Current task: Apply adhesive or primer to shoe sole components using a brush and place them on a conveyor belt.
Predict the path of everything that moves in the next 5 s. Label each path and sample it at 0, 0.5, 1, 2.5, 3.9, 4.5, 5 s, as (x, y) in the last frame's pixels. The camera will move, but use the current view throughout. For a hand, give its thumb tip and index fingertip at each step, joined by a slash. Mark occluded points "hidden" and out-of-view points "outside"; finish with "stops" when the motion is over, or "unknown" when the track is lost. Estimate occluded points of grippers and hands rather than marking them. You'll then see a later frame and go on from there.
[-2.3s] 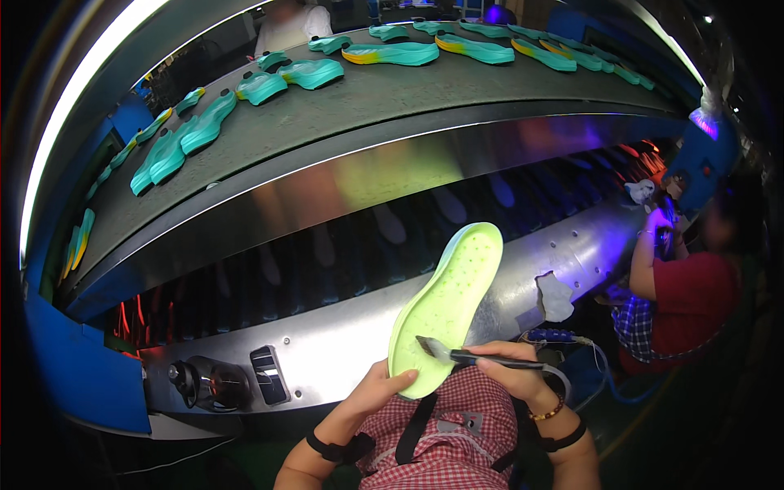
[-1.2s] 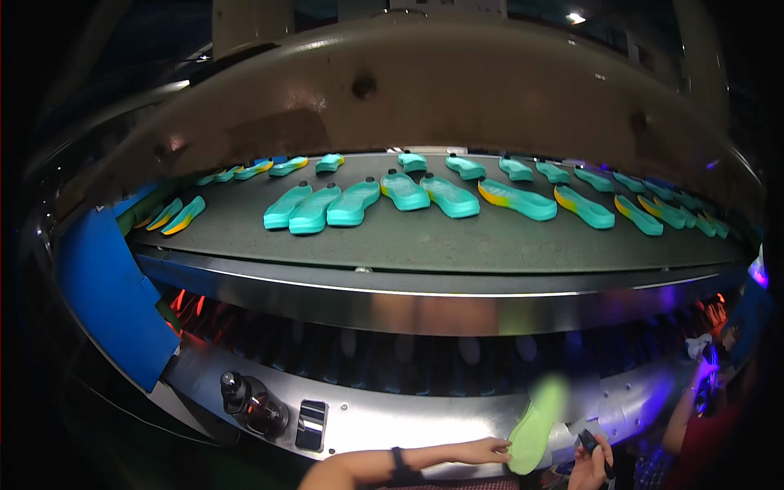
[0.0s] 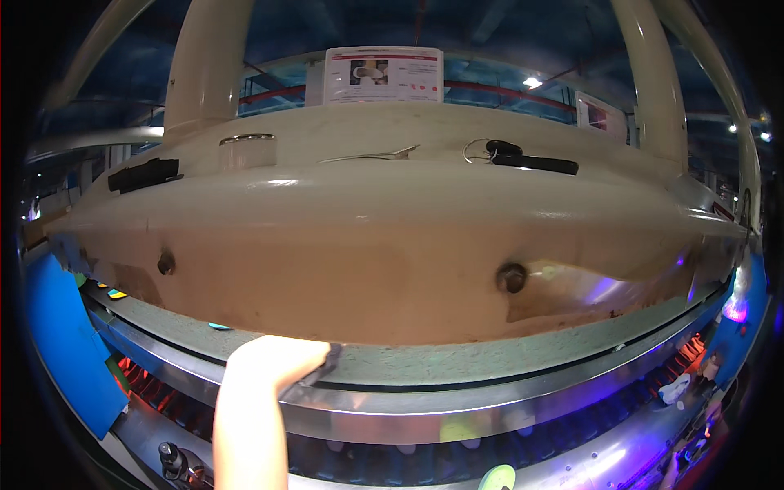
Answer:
teal and yellow shoe sole: hidden hidden (336, 323) outside outside outside outside
left hand: (320, 348)/(312, 346) (252, 322)/(251, 315) (325, 332)/(328, 308) outside outside (279, 484)/(349, 478) outside

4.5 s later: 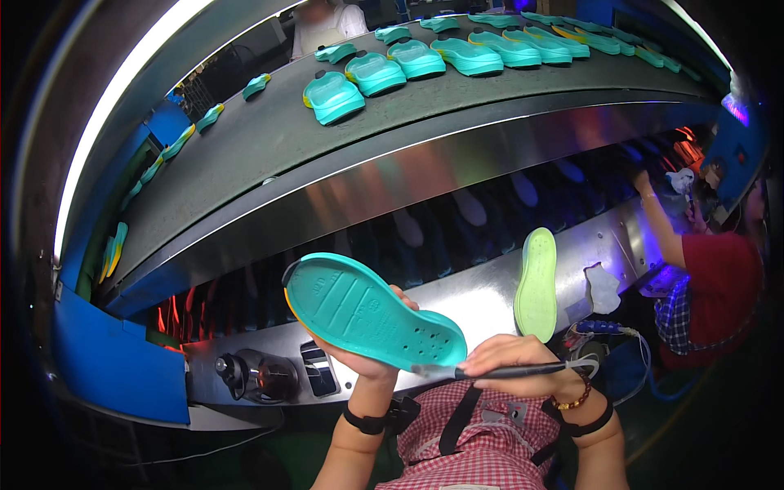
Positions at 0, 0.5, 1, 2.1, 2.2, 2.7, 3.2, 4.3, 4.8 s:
black-handled glue brush: (492, 371) (507, 380) (510, 383) (532, 375) (512, 347) (513, 378) (518, 391) (523, 369) (537, 365)
teal and yellow shoe sole: (371, 315) (429, 278) (499, 329) (419, 326) (441, 328) (426, 331) (413, 311) (451, 260) (513, 332)
left hand: (306, 327)/(368, 277) (380, 323)/(428, 297) (455, 330)/(478, 331) (359, 309)/(403, 297) (389, 302)/(448, 288) (365, 319)/(433, 293) (347, 306)/(411, 274) (392, 298)/(436, 273) (485, 322)/(504, 319)
right hand: (482, 388)/(470, 374) (492, 402)/(476, 387) (506, 391)/(489, 386) (521, 388)/(513, 370) (503, 359)/(495, 342) (497, 391)/(490, 377) (505, 404)/(493, 395) (504, 387)/(497, 373) (535, 380)/(518, 375)

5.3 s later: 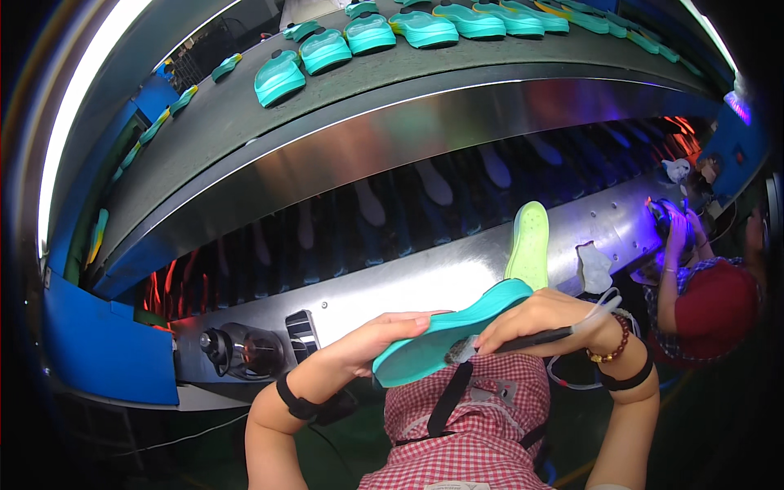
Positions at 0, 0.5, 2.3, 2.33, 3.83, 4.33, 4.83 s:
black-handled glue brush: (512, 343) (531, 324) (530, 289) (529, 288) (484, 290) (477, 361) (489, 319)
teal and yellow shoe sole: (448, 334) (435, 316) (111, 209) stops
teal and yellow shoe sole: (279, 78) (279, 78) (279, 78) (279, 78) (448, 334) (411, 310) (437, 313)
left hand: (431, 321)/(452, 319) (403, 311)/(425, 301) (135, 172)/(144, 164) (157, 149)/(162, 140) (393, 312)/(461, 303) (361, 300)/(417, 283) (376, 295)/(434, 277)
right hand: (509, 356)/(486, 351) (520, 344)/(502, 327) (536, 286)/(519, 278) (535, 287)/(519, 279) (476, 293)/(471, 281) (471, 365)/(460, 355) (473, 336)/(464, 322)

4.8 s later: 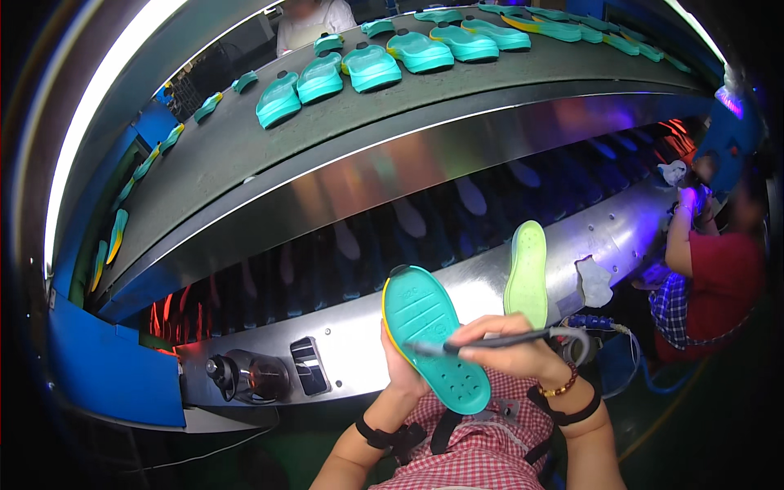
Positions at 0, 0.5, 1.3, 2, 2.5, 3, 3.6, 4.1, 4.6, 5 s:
black-handled glue brush: (480, 343) (495, 350) (501, 348) (517, 371) (528, 347) (508, 337) (513, 379) (513, 337) (523, 362) (526, 390)
teal and yellow shoe sole: (434, 338) (382, 319) (392, 306) (486, 334) (463, 343) (447, 343) (427, 329) (415, 290) (432, 278) (451, 280)
left hand: (375, 324)/(428, 305) (322, 330)/(380, 290) (328, 317)/(396, 280) (448, 335)/(473, 332) (409, 332)/(444, 336) (396, 312)/(459, 302) (365, 313)/(432, 284) (375, 318)/(428, 283) (395, 309)/(447, 283) (409, 298)/(458, 285)
right hand: (465, 359)/(457, 347) (479, 379)/(471, 368) (495, 362)/(485, 348) (511, 388)/(495, 380) (520, 374)/(508, 364) (495, 349)/(489, 334) (491, 392)/(481, 377) (512, 354)/(505, 339) (504, 377)/(497, 364) (510, 399)/(503, 389)

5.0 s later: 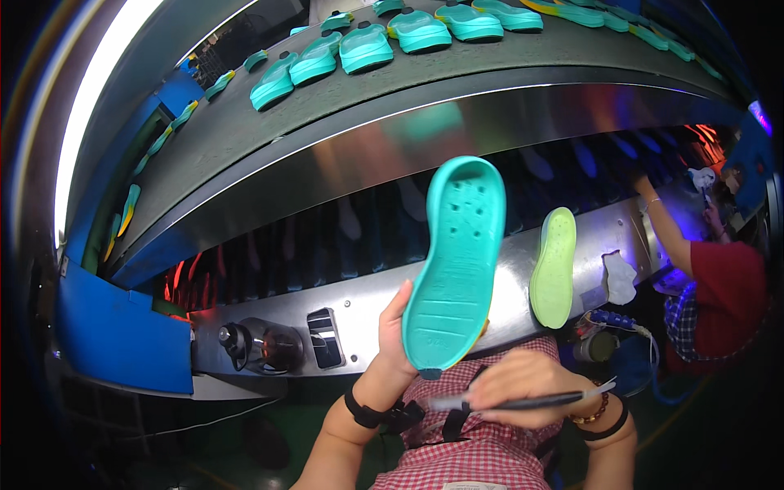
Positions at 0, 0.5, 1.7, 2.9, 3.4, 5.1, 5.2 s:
black-handled glue brush: (510, 402) (524, 392) (518, 315) (566, 312) (560, 295) (524, 357) (523, 371)
teal and yellow shoe sole: (453, 265) (496, 339) (477, 310) (134, 196) stops
teal and yellow shoe sole: (273, 81) (273, 81) (273, 81) (237, 87) (250, 227) (429, 291) (424, 292)
left hand: (401, 281)/(457, 272) (474, 325)/(494, 325) (451, 308)/(478, 304) (282, 108)/(259, 97) (250, 296)/(269, 261) (370, 295)/(441, 266) (364, 297)/(435, 265)
right hand: (492, 408)/(484, 397) (526, 394)/(505, 391) (514, 311)/(514, 296) (558, 320)/(552, 303) (562, 300)/(559, 286) (509, 376)/(502, 363) (507, 383)/(499, 372)

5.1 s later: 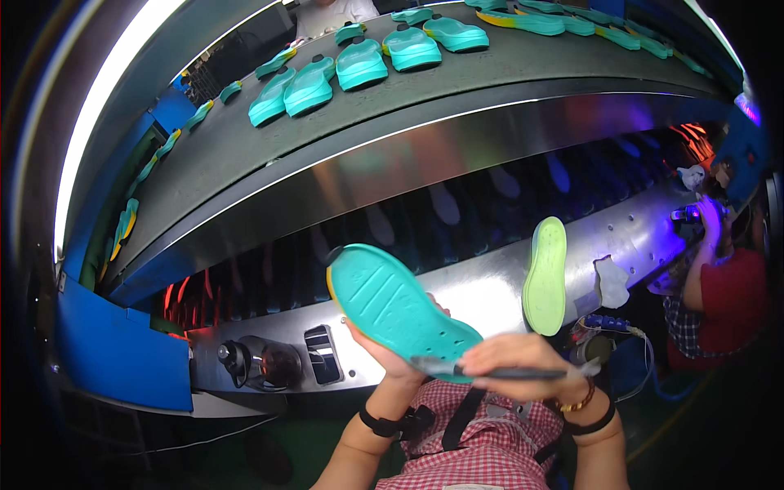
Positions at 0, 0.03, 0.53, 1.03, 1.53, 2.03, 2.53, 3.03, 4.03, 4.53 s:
black-handled glue brush: (492, 371) (491, 384) (501, 356) (507, 379) (529, 365) (543, 370) (509, 379) (518, 388) (520, 347) (540, 349)
teal and yellow shoe sole: (399, 312) (394, 313) (390, 294) (491, 298) (479, 346) (429, 332) (427, 331) (420, 313) (456, 256) (510, 321)
left hand: (349, 316)/(413, 288) (343, 318)/(407, 287) (327, 309)/(392, 265) (424, 322)/(459, 308) (439, 335)/(464, 342) (346, 300)/(400, 300) (371, 313)/(435, 289) (359, 306)/(420, 276) (401, 295)/(451, 273) (476, 318)/(497, 325)
right hand: (479, 389)/(470, 377) (477, 396)/(467, 385) (496, 372)/(489, 355) (496, 390)/(483, 376) (530, 382)/(508, 373) (526, 387)/(514, 374) (489, 396)/(481, 382) (506, 399)/(491, 386) (509, 365)/(497, 350) (537, 369)/(521, 364)

